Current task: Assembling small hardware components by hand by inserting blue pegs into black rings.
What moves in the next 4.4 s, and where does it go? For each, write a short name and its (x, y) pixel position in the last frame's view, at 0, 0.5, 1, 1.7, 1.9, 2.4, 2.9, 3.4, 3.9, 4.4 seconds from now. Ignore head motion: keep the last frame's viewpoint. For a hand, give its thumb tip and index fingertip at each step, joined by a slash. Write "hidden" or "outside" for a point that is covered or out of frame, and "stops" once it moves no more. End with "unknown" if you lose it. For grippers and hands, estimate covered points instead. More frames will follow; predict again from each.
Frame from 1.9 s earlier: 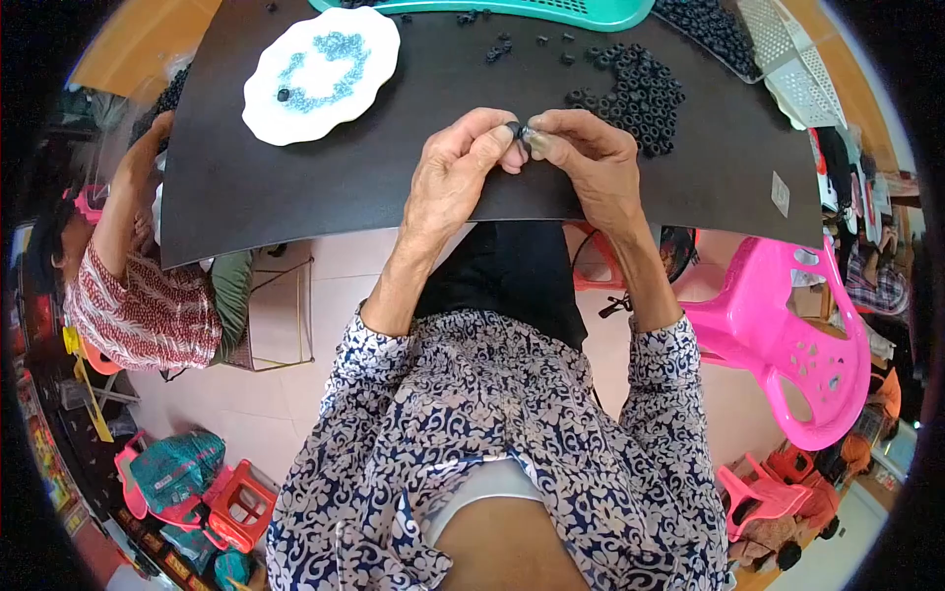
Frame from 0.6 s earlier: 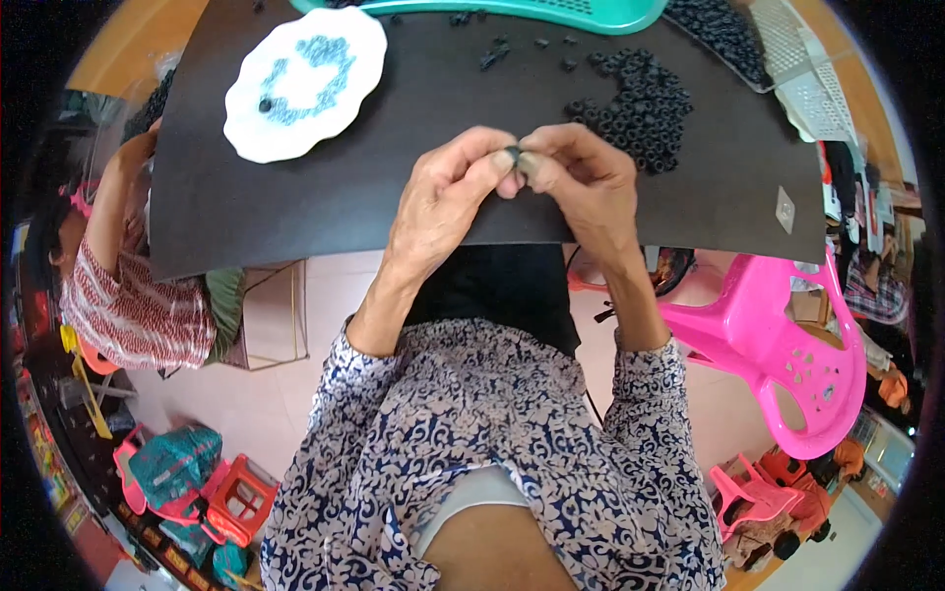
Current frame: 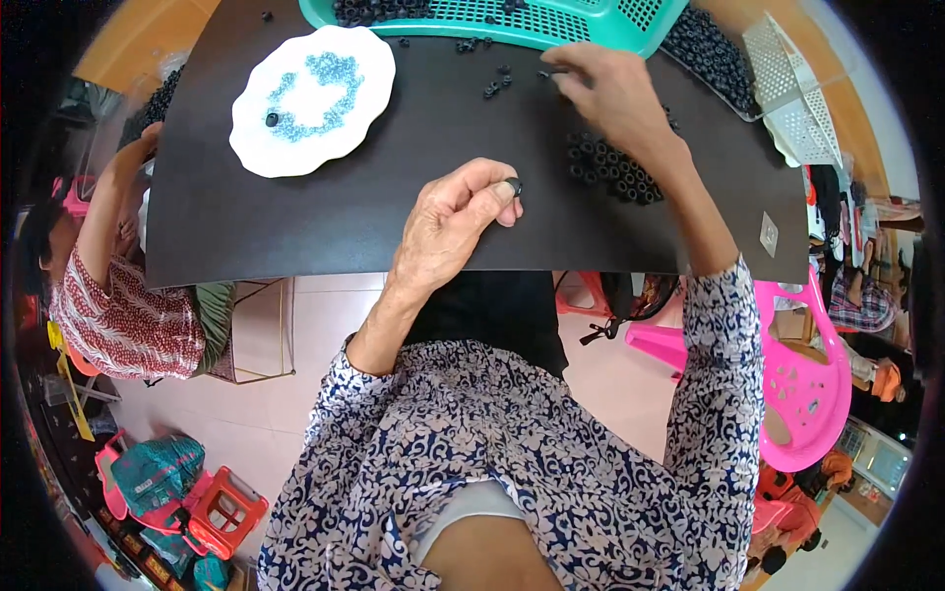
black ring: (512, 186) (484, 167) (455, 147) (450, 138) (448, 135) (454, 140) (458, 148) (458, 151) (458, 151) (465, 164)
small black insert: (543, 74) (499, 115) (467, 148) (466, 135) (467, 134) (462, 142) (463, 147) (462, 151) (462, 154) (470, 170)
left hand: (507, 184)/(521, 190) (475, 167)/(492, 170) (444, 146)/(466, 151) unknown
right hand: (563, 73)/(555, 56) (513, 116)/(505, 106) (486, 160)/(481, 138) (483, 149)/(479, 132) (482, 150)/(480, 130) (481, 157)/(479, 137) (480, 162)/(479, 142) (479, 165)/(477, 149) (475, 170)/(477, 149) (478, 179)/(481, 148)

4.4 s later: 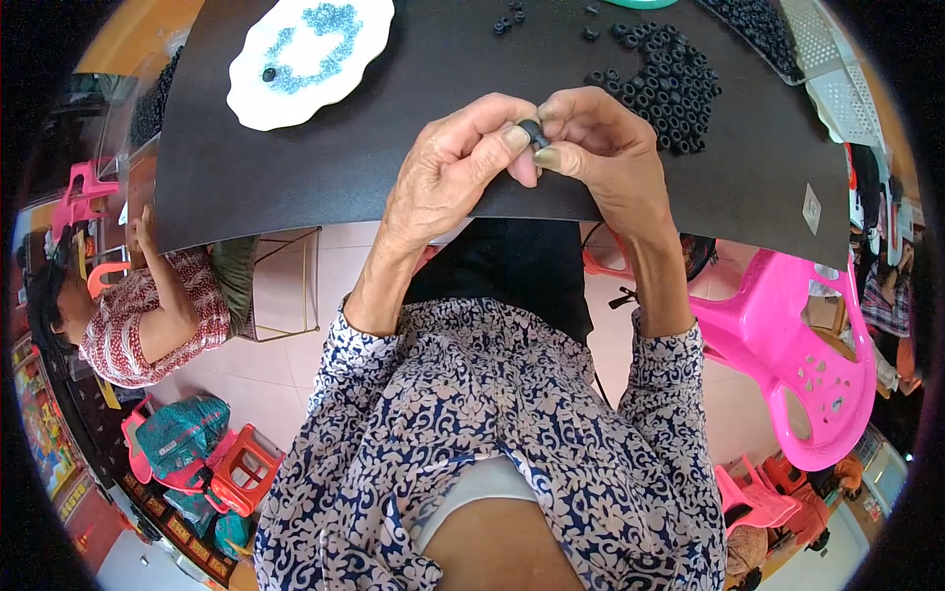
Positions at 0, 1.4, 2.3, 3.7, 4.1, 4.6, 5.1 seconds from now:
black ring: (529, 131) (559, 146) (540, 130) (525, 106) (517, 104) (516, 110) (506, 97)
small black insert: (540, 142) (574, 155) (559, 135) (536, 116) (527, 112) (520, 108) (514, 103)
left hand: (525, 131)/(541, 130) (559, 152)/(570, 141) (531, 132)/(549, 130) (515, 99)/(540, 111) (512, 101)/(537, 107) (507, 110)/(528, 102) (491, 94)/(521, 96)
right hand: (543, 150)/(548, 113) (576, 170)/(579, 146) (559, 151)/(564, 130) (533, 132)/(540, 90) (528, 128)/(537, 90) (518, 123)/(532, 94) (521, 122)/(520, 90)

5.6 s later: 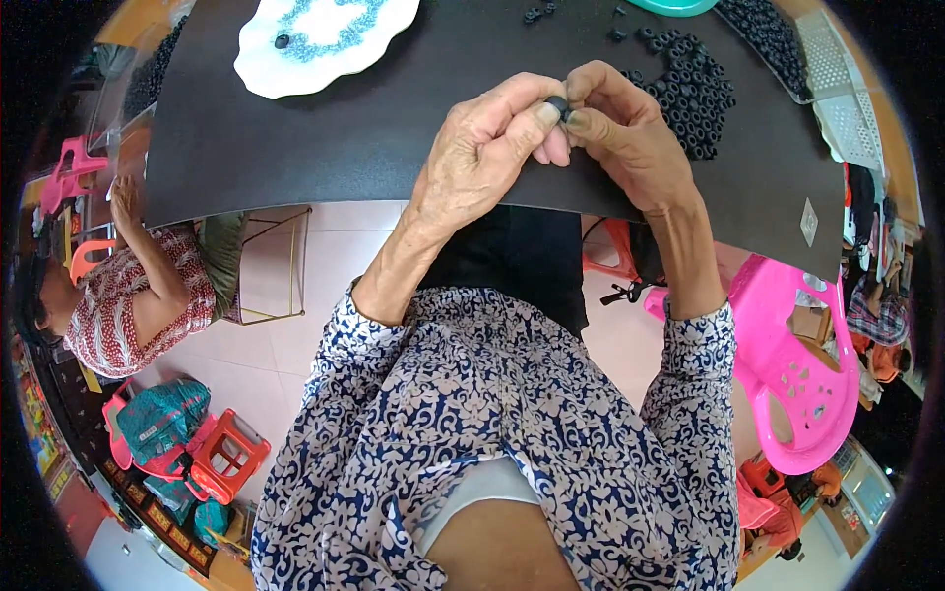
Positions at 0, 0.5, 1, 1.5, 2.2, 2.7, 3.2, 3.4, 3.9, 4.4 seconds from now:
black ring: (555, 108) (534, 107) (584, 133) (622, 167) hidden hidden hidden hidden hidden hidden
small black insert: (565, 114) (543, 109) (594, 137) hidden hidden hidden hidden hidden hidden hidden
left hand: (554, 110)/(570, 108) (520, 105)/(549, 111) (572, 125)/(591, 145) (620, 163)/(624, 184) (580, 146)/(602, 158) (568, 151)/(595, 168) (577, 152)/(592, 180) (577, 151)/(587, 176) (568, 160)/(565, 176) (571, 160)/(564, 177)
right hand: (575, 120)/(572, 102) (560, 130)/(549, 97) (591, 160)/(584, 117) (629, 184)/(619, 160) (786, 62)/(776, 49) (691, 46)/(682, 32) (777, 104)/(784, 99) (773, 99)/(792, 97) (746, 70)/(759, 71) (750, 75)/(763, 81)

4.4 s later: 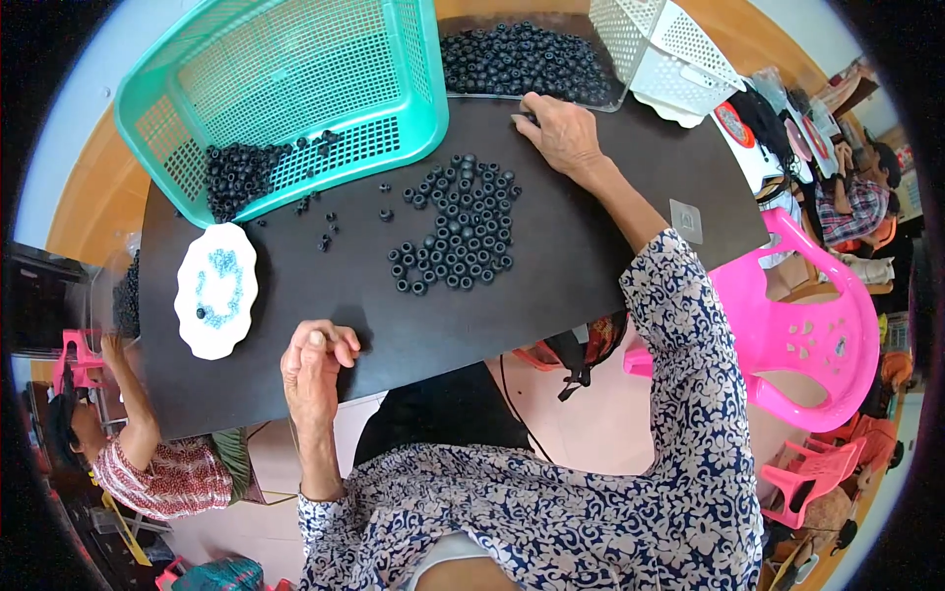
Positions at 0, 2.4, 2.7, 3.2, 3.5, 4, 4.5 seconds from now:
black ring: (532, 118) (435, 175) (427, 206) (427, 202) (375, 274) (337, 311) (330, 318)
black ring: hidden (416, 201) (401, 215) (401, 215) (401, 215) (401, 215) hidden
left hand: (314, 333)/(337, 338) (333, 325)/(355, 328) (346, 328)/(364, 334) (346, 330)/(365, 336) (333, 321)/(354, 310) (311, 322)/(329, 313) (324, 337)/(337, 319)
right hand: (516, 119)/(533, 111) (434, 177)/(424, 164) (432, 193)/(419, 175) (433, 216)/(426, 194) (383, 292)/(364, 270) (345, 326)/(329, 305) (332, 316)/(316, 308)

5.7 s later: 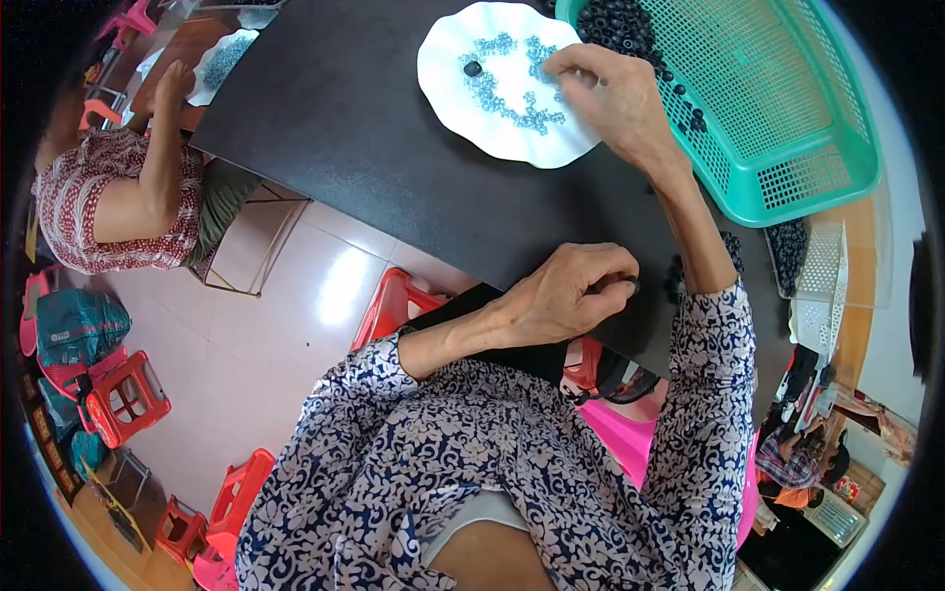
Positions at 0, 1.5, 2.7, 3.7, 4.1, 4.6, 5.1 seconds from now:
black ring: (632, 285) (624, 302) (609, 313) (641, 238) stops
translucent blue peg: hidden hidden (520, 104) (650, 245) (649, 243) (650, 242) hidden
left hand: (627, 289)/(628, 274) (617, 309)/(620, 293) (601, 322)/(607, 304) (633, 236)/(647, 242) (645, 237)/(652, 239) (643, 236)/(652, 243) (648, 239)/(654, 247)
right hand: (569, 82)/(558, 71) (564, 97)/(557, 82) (539, 106)/(534, 91) (658, 254)/(655, 237) (657, 251)/(653, 237) (658, 247)/(655, 236) (655, 246)/(648, 232)

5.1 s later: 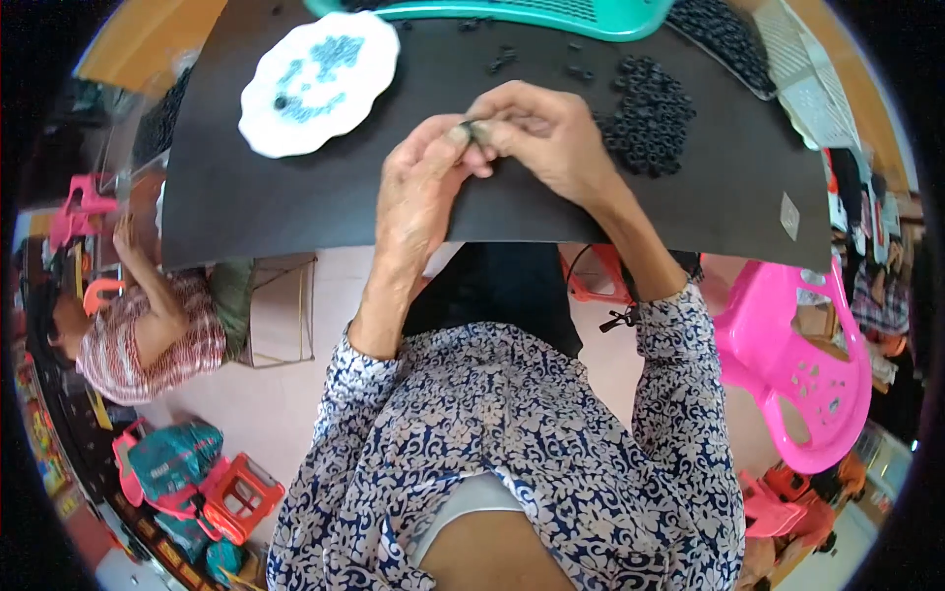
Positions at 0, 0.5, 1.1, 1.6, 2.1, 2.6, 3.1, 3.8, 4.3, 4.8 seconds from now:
black ring: (467, 131) (475, 138) (489, 150) (489, 148) (486, 143) (491, 141) (494, 145) (505, 165) (512, 197) (526, 210)
small black insert: hidden hidden hidden hidden (511, 146) (502, 143) (505, 147) (518, 168) (526, 205) (539, 219)
left hand: (462, 129)/(487, 129) (463, 137)/(483, 134) (481, 151)/(500, 146) (480, 148)/(500, 143) (477, 144)/(497, 143) (482, 142)/(499, 145) (491, 147)/(501, 147) (502, 167)/(513, 162) (509, 201)/(521, 196) (524, 216)/(532, 206)
right hand: (486, 129)/(471, 120) (636, 67)/(633, 56) (630, 46)/(623, 37) (566, 65)/(559, 51) (525, 157)/(521, 130) (523, 163)/(516, 143) (520, 165)/(516, 146) (529, 183)/(526, 161) (533, 217)/(531, 198) (545, 233)/(547, 214)

